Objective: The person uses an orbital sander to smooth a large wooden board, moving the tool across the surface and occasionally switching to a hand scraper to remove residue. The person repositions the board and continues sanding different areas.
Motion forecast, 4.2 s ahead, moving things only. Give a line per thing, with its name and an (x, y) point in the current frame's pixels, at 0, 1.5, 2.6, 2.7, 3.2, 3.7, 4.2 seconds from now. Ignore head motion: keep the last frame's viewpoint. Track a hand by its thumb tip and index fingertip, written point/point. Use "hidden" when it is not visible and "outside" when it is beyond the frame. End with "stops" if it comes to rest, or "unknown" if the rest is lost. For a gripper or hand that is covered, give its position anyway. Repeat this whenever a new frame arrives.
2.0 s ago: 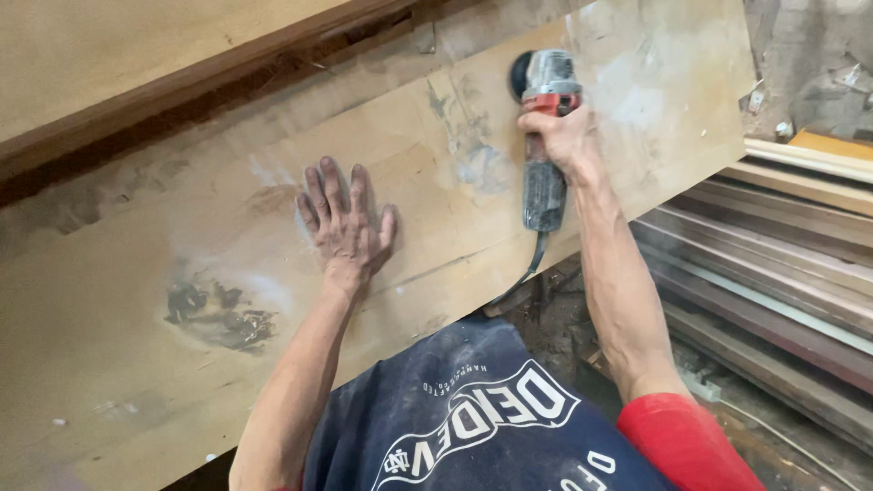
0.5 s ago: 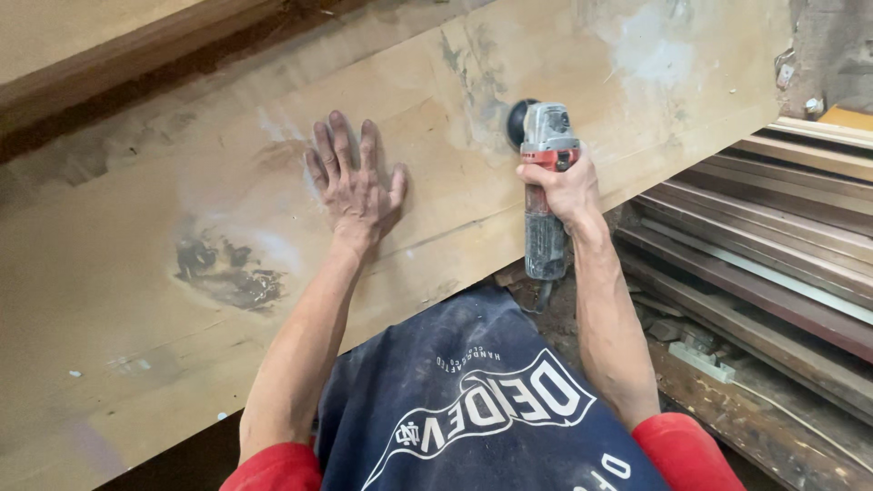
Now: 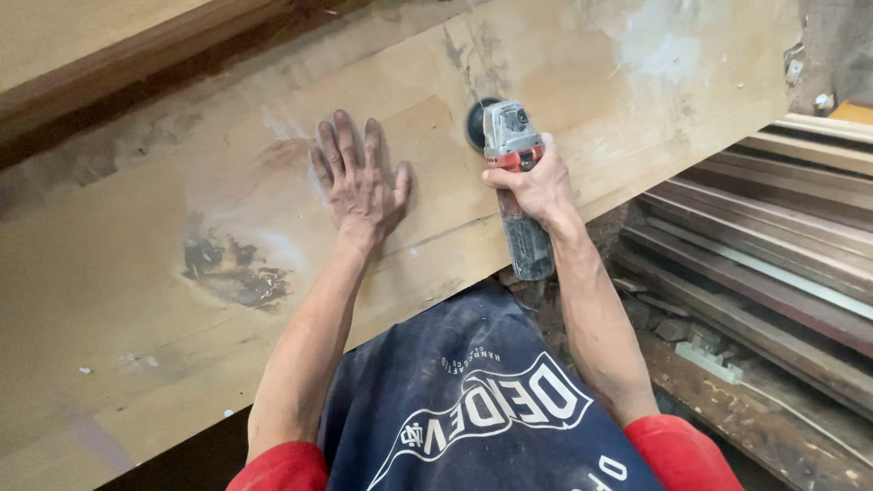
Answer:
red and grey electric sander: (518, 184) (552, 183) (539, 203) (496, 194) (311, 319) (186, 338) (156, 303)
left hand: (404, 171)/(369, 121) (412, 173)/(381, 126) (424, 173)/(405, 150) (472, 200)/(448, 170) (396, 305)/(379, 265) (337, 321)/(339, 302) (267, 303)/(261, 281)
right hand: (487, 174)/(522, 142) (523, 174)/(545, 158) (585, 169)/(533, 148) (541, 151)/(489, 139) (341, 266)/(312, 264) (237, 310)/(210, 264) (238, 287)/(204, 220)

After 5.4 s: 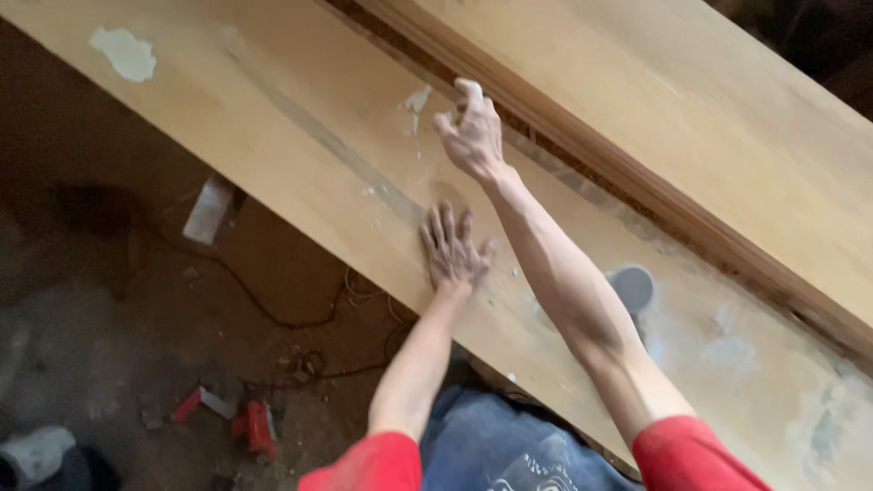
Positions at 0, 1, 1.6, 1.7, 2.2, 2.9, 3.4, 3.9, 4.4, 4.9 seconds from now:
metal hand scraper: hidden (459, 117) (704, 420) (713, 422) (722, 395) (726, 393) (735, 367) (701, 376) (598, 376) (445, 220)
left hand: (494, 239)/(466, 204) (449, 255)/(425, 230) (636, 393)/(653, 386) (675, 389)/(691, 357) (678, 375)/(687, 337) (680, 381)/(687, 342) (685, 376)/(696, 337) (685, 358)/(688, 329) (554, 416)/(564, 405) (390, 222)/(364, 189)
right hand: (440, 119)/(463, 83) (468, 206)/(447, 156) (692, 441)/(701, 435) (703, 435)/(714, 430) (704, 416)/(715, 409) (715, 412)/(724, 403) (722, 381)/(737, 374) (691, 397)/(702, 387) (589, 414)/(605, 391) (444, 245)/(456, 225)

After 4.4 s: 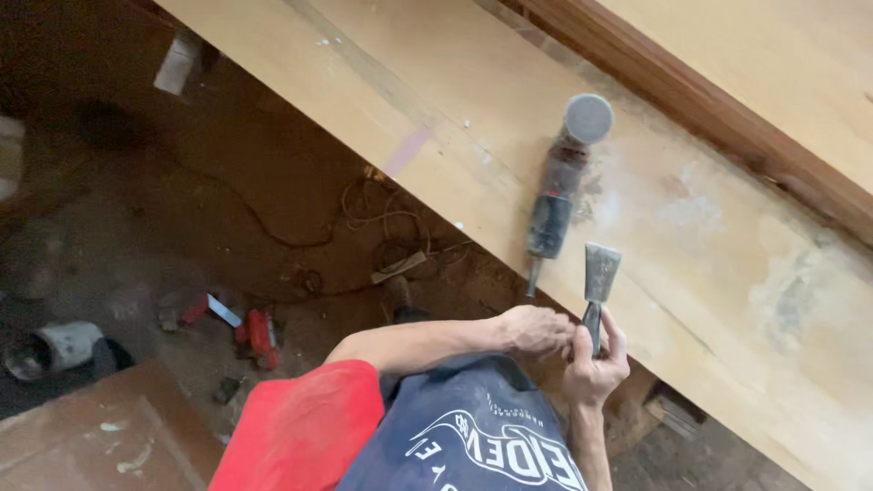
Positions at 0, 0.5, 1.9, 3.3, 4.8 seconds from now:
metal hand scraper: (596, 292) (449, 140) (419, 27) outside (378, 14)
left hand: (557, 346)/(569, 337) (400, 148)/(376, 118) (403, 101)/(368, 64) (409, 99)/(375, 70) (393, 110)/(371, 91)
right hand: (584, 329)/(603, 308) (447, 164)/(460, 147) (429, 66)/(434, 50) (425, 22)/(431, 8) (382, 33)/(386, 17)

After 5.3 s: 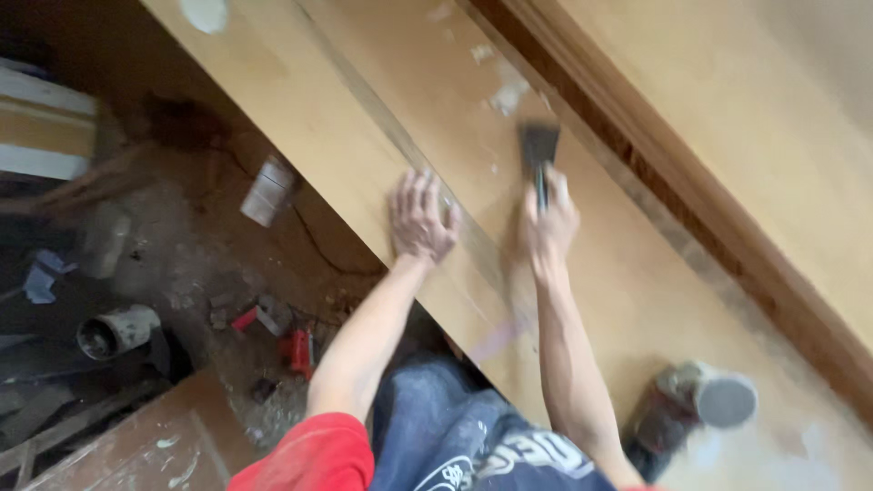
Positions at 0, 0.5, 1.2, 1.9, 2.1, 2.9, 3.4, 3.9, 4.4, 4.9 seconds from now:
red and grey electric sander: (671, 416) (671, 416) (671, 416) (671, 416) (671, 416) (671, 416) (671, 416) (671, 416) outside outside
metal hand scraper: (539, 160) (443, 129) (283, 112) (244, 92) (232, 89) (229, 33) (379, 103) (680, 283) (674, 169) hidden
left hand: (453, 209)/(433, 179) (450, 215)/(429, 183) (206, 79)/(189, 78) (192, 74)/(191, 69) (190, 79)/(189, 73) (198, 90)/(203, 98) (227, 113)/(210, 132) (418, 310)/(411, 267) (483, 353)/(495, 307) outside/(573, 459)
right hand: (534, 189)/(547, 169) (449, 151)/(460, 130) (312, 148)/(318, 127) (267, 120)/(275, 95) (266, 134)/(275, 112) (242, 62)/(252, 43) (385, 157)/(408, 139) (670, 264)/(680, 278) outside (585, 460)/(605, 450)

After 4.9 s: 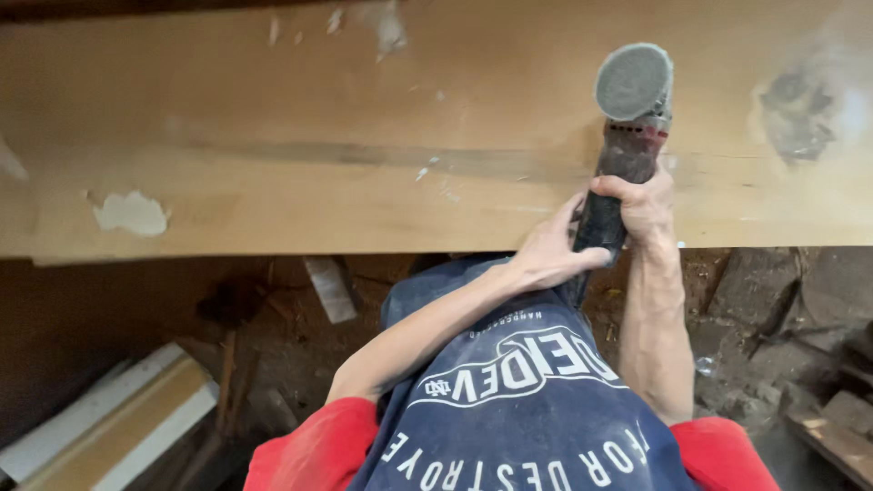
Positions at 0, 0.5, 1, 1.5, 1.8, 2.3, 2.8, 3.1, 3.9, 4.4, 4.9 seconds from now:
red and grey electric sander: (623, 164) (306, 224) (175, 236) (285, 190) (285, 187) (241, 169) (248, 198) (221, 199) (26, 173) outside outside
left hand: (604, 258)/(590, 193) (460, 292)/(493, 226) (452, 288)/(443, 227) (379, 243)/(385, 230) (325, 170)/(282, 134) (325, 171)/(288, 137) (319, 171)/(282, 137) (317, 170)/(279, 137) (288, 162)/(256, 139) (302, 162)/(254, 139) (305, 160)/(255, 136)
right hand: (599, 182)/(615, 161) (503, 173)/(462, 161) (444, 184)/(451, 175) (421, 197)/(456, 169) (408, 203)/(440, 171) (387, 184)/(419, 154) (426, 217)/(460, 186) (387, 210)/(420, 179) (318, 162)/(346, 126) (301, 120)/(336, 90) (338, 48)/(371, 23)

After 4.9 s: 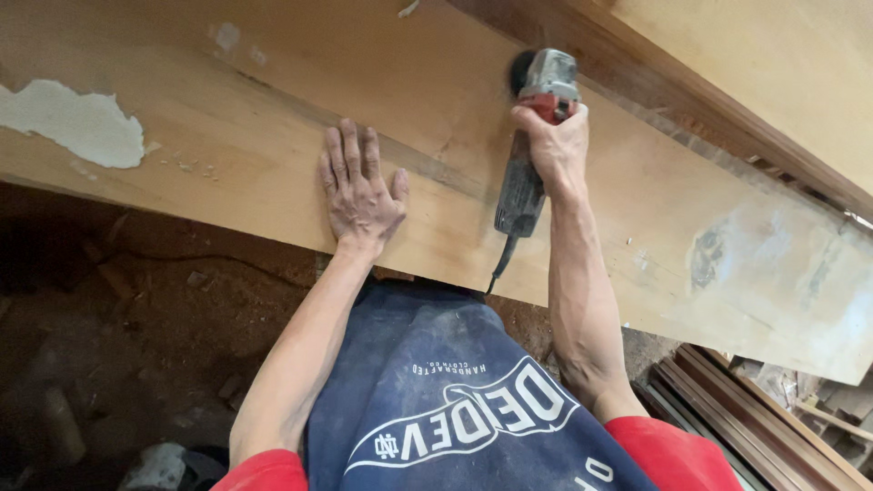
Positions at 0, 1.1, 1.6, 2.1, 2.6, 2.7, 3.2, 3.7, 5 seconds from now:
red and grey electric sander: (535, 136) (538, 147) (544, 145) (550, 140) (554, 153) (550, 141) (563, 136) (577, 138) (561, 158)
left hand: (402, 172)/(365, 124) (403, 174)/(371, 129) (404, 176)/(373, 130) (406, 173)/(374, 127) (408, 174)/(377, 129) (408, 174)/(378, 129) stops
right hand: (523, 108)/(553, 99) (517, 127)/(552, 114) (518, 121)/(551, 106) (528, 123)/(563, 107) (528, 138)/(562, 122) (525, 123)/(561, 105) (550, 119)/(584, 100) (549, 114)/(592, 94) (540, 141)/(576, 123)

